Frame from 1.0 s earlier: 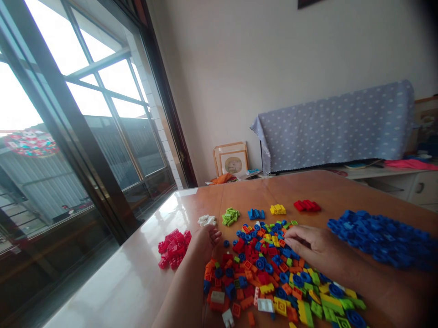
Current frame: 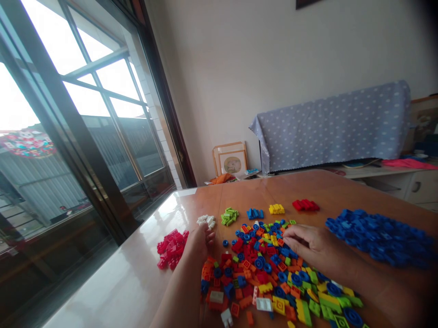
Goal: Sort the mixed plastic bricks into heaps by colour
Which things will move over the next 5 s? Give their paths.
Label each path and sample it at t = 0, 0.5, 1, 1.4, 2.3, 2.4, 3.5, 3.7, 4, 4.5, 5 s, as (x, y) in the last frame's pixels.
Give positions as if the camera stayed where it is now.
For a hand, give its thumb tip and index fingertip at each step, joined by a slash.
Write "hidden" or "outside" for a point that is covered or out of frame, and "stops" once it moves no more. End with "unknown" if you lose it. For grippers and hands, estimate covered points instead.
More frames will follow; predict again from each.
small blue brick: hidden hidden hidden hidden (295, 240) (300, 234) hidden hidden (355, 210) hidden hidden
left hand: (208, 224)/(207, 227) (207, 222)/(207, 226) (225, 223)/(224, 225) (249, 242)/(254, 238) (259, 256)/(269, 247) (260, 257)/(269, 248) (258, 251)/(260, 245) (257, 252)/(260, 245) (256, 252)/(258, 246) (256, 253)/(260, 246) (253, 251)/(258, 241)
right hand: (289, 241)/(288, 246) (289, 239)/(289, 246) (306, 228)/(299, 229) (310, 238)/(301, 239) (301, 246)/(298, 243) (302, 241)/(301, 238) unknown

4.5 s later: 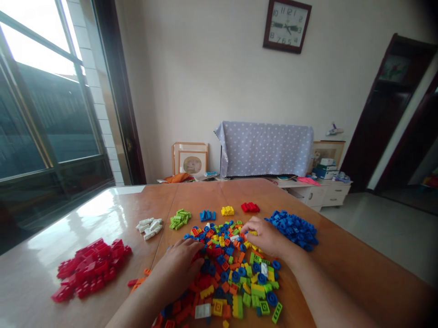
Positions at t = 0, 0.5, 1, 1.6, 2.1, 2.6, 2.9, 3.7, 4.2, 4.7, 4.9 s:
small blue brick: hidden hidden (226, 254) (252, 222) (276, 220) (271, 219) hidden hidden hidden hidden hidden
left hand: (203, 259)/(208, 250) (200, 257)/(207, 245) (206, 259)/(212, 245) (206, 259)/(211, 248) (203, 258)/(208, 247) (196, 251)/(204, 246) (198, 252)/(206, 243) (198, 252)/(205, 242) (197, 255)/(207, 241) (199, 260)/(203, 257) (199, 260)/(202, 259)
right hand: (249, 235)/(243, 234) (240, 243)/(231, 238) (221, 267)/(225, 256) (254, 224)/(252, 222) (279, 221)/(273, 218) (274, 218)/(269, 216) (275, 213)/(269, 211) (263, 225)/(258, 223) (254, 228)/(249, 228) (251, 230)/(247, 232) (250, 230)/(247, 233)

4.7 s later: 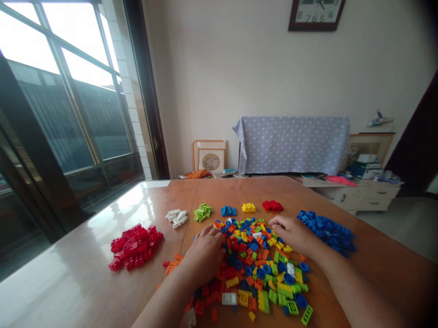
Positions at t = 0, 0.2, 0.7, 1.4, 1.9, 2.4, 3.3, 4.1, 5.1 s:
left hand: (224, 251)/(226, 249) (223, 250)/(226, 250) (224, 252)/(227, 250) (210, 242)/(217, 233) (208, 241)/(214, 227) (213, 241)/(216, 227) (224, 244)/(230, 243) (233, 247)/(238, 242) (237, 252)/(242, 246)
right hand: (274, 227)/(270, 229) (274, 227)/(270, 230) (278, 225)/(271, 225) (271, 233)/(259, 226) (266, 240)/(256, 241) (267, 238)/(256, 235) (283, 233)/(279, 234) (282, 258)/(282, 254) (279, 258)/(281, 257)

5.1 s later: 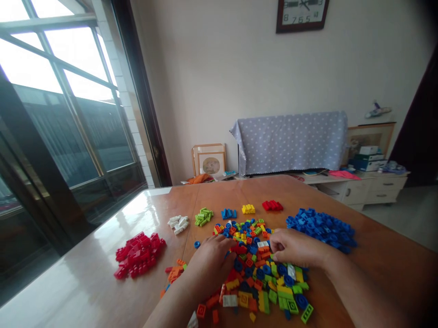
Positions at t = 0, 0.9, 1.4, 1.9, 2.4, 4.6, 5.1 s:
left hand: (235, 254)/(241, 248) (228, 249)/(234, 247) (194, 224)/(196, 222) (193, 222)/(195, 220) (196, 219)/(199, 217) (268, 233)/(269, 234) unknown
right hand: (279, 258)/(280, 257) (249, 247)/(247, 246) (261, 232)/(259, 235) (261, 230)/(261, 235) (265, 225)/(263, 229) (287, 207)/(280, 209) (286, 208)/(279, 210)

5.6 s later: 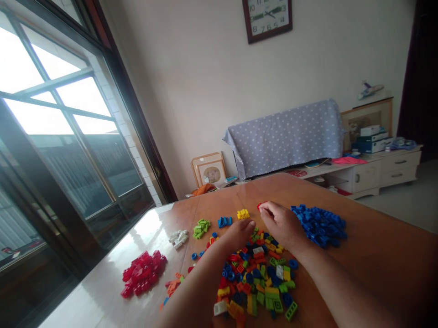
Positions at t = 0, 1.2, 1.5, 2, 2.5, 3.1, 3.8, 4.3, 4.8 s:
tiny white brick: hidden (227, 238) (232, 238) (195, 230) (174, 236) hidden hidden hidden hidden
left hand: (253, 222)/(254, 230) (229, 242)/(230, 241) (231, 242)/(233, 239) (199, 230)/(197, 228) (175, 230)/(173, 230) (209, 232)/(211, 231) (232, 230)/(234, 238) (222, 228)/(230, 232) (214, 246)/(215, 240)
right hand: (264, 211)/(261, 213) (262, 214)/(259, 216) (262, 214)/(259, 215) (261, 215)/(258, 217) (261, 216)/(260, 218) (261, 217)/(259, 219) (261, 216)/(258, 218) (261, 217)/(258, 220) (266, 225)/(257, 220)

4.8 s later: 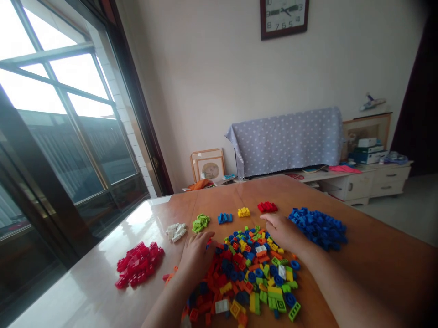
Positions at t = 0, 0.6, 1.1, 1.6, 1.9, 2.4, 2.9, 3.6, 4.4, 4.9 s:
left hand: (216, 241)/(217, 235) (219, 248)/(219, 249) (212, 253)/(218, 247) (195, 238)/(200, 231) (191, 232)/(193, 228) (189, 239)/(194, 237) (188, 251)/(193, 251) (206, 253)/(210, 255) (211, 239)/(210, 233) (218, 244)/(221, 240)
right hand: (269, 223)/(259, 218) (259, 238)/(254, 232) (257, 241)/(250, 235) (255, 233)/(251, 231) (270, 217)/(267, 219) (280, 225)/(283, 234) (271, 236)/(274, 244) (262, 239)/(265, 246) (257, 231)/(253, 222) (253, 231)/(250, 224)

